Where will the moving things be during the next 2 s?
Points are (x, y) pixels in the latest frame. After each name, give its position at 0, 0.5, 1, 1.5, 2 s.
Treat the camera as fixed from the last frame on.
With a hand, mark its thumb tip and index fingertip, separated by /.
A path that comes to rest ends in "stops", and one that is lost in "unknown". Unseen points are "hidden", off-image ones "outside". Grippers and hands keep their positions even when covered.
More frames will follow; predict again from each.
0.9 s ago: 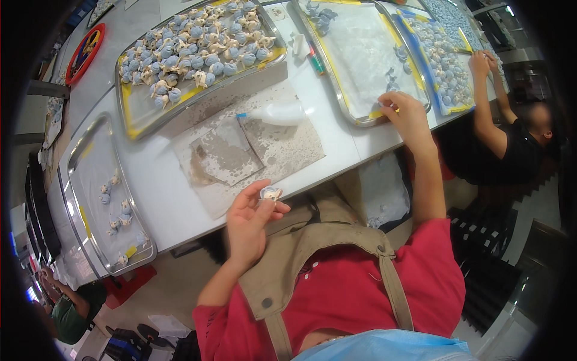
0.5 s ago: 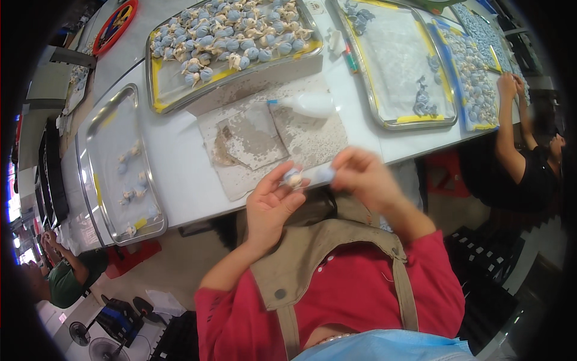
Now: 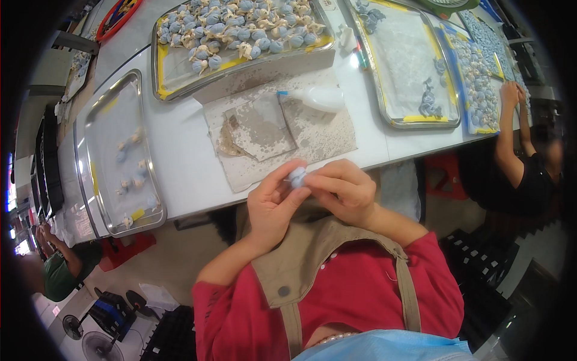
small doll head with blue hair: (294, 178) (297, 180) (312, 184) (316, 195) (315, 191)
light blue plastic hair piece: (299, 178) (302, 179) (307, 186) (310, 200) (308, 197)
left hand: (305, 191)/(297, 160) (309, 192)/(301, 163) (310, 195)/(308, 170) (315, 209)/(316, 188) (311, 207)/(309, 186)
right hand: (315, 188)/(312, 178) (319, 189)/(316, 178) (319, 191)/(314, 160) (316, 204)/(295, 180) (319, 203)/(293, 177)

